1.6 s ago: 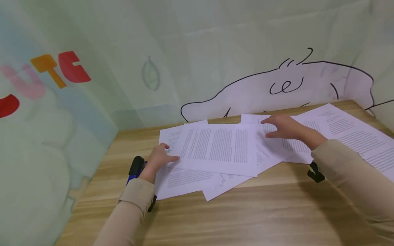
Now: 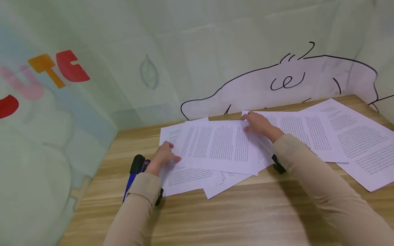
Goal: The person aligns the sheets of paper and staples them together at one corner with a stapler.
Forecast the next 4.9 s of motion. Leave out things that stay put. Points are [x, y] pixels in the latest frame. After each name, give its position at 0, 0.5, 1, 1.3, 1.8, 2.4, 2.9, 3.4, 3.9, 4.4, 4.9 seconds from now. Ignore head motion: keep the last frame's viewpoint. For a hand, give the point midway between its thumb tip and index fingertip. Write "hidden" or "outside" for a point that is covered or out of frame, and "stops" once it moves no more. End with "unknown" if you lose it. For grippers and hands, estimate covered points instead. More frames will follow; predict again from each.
printed paper sheet: [217, 145] [218, 144] [217, 143] [218, 139] [221, 131] [236, 148] [254, 181] [262, 200] [264, 207] [266, 209] [264, 213]
left hand: [170, 152] [169, 152] [167, 148] [165, 138] [171, 126] [190, 138] [210, 155] [208, 153] [213, 163] [208, 159] [167, 145]
right hand: [235, 125] [240, 124] [243, 123] [245, 122] [254, 127] [257, 134] [260, 129] [262, 148] [269, 162] [276, 162] [265, 145]

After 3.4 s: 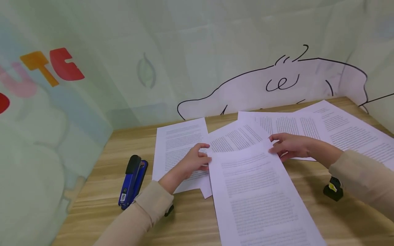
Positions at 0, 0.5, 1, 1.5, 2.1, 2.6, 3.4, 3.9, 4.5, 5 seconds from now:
printed paper sheet: [259, 198] [261, 205] [263, 207] [262, 211] stops
left hand: [204, 153] [210, 162] [205, 158] [164, 145] [154, 145] [155, 148] [153, 148] [150, 139] [151, 136] [154, 137]
right hand: [258, 148] [264, 161] [271, 161] [260, 145] [226, 136] [209, 140] [202, 143] [198, 144] [198, 145] [210, 140]

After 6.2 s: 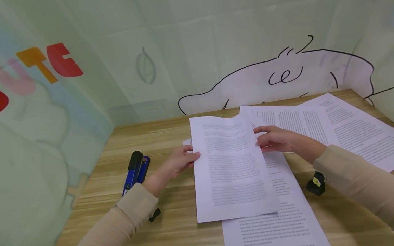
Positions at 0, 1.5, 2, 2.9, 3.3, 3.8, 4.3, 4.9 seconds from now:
printed paper sheet: [232, 166] [262, 190] [261, 196] stops
printed paper sheet: [188, 143] [188, 143] [188, 143] [188, 143] [233, 146] stops
left hand: [193, 152] [217, 174] [209, 155] [185, 142] [180, 142] [182, 146] stops
right hand: [245, 137] [264, 148] [266, 156] [269, 140] [260, 131] [259, 135] stops

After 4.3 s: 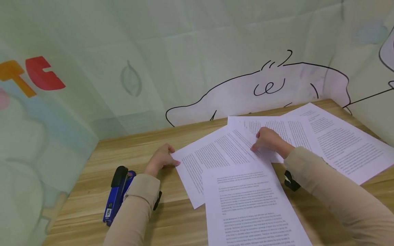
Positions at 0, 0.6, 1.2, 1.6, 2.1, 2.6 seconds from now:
printed paper sheet: [222, 156] [223, 156] [221, 153] [218, 144] [214, 128] [213, 121]
left hand: [170, 157] [171, 157] [171, 153] [166, 137] [160, 125] [156, 117]
right hand: [247, 144] [247, 143] [249, 140] [249, 134] [248, 120] [251, 109]

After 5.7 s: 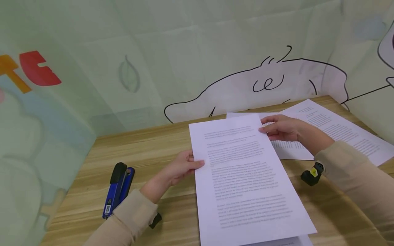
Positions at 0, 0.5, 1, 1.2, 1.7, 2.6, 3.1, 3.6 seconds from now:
printed paper sheet: [243, 176] [244, 192] [246, 202] [247, 203] [248, 204] [248, 204] [247, 201] [247, 201]
left hand: [199, 158] [194, 158] [194, 163] [195, 166] [195, 167] [195, 165] [198, 154] [212, 142]
right hand: [250, 127] [250, 144] [250, 158] [252, 159] [255, 161] [262, 162] [273, 142] [299, 128]

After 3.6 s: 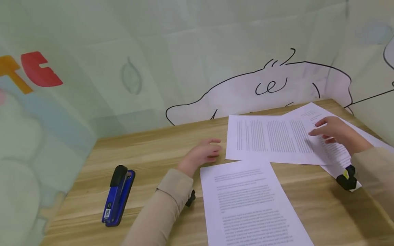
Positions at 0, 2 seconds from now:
printed paper sheet: [277, 137] [280, 127]
left hand: [214, 145] [223, 137]
right hand: [303, 131] [307, 123]

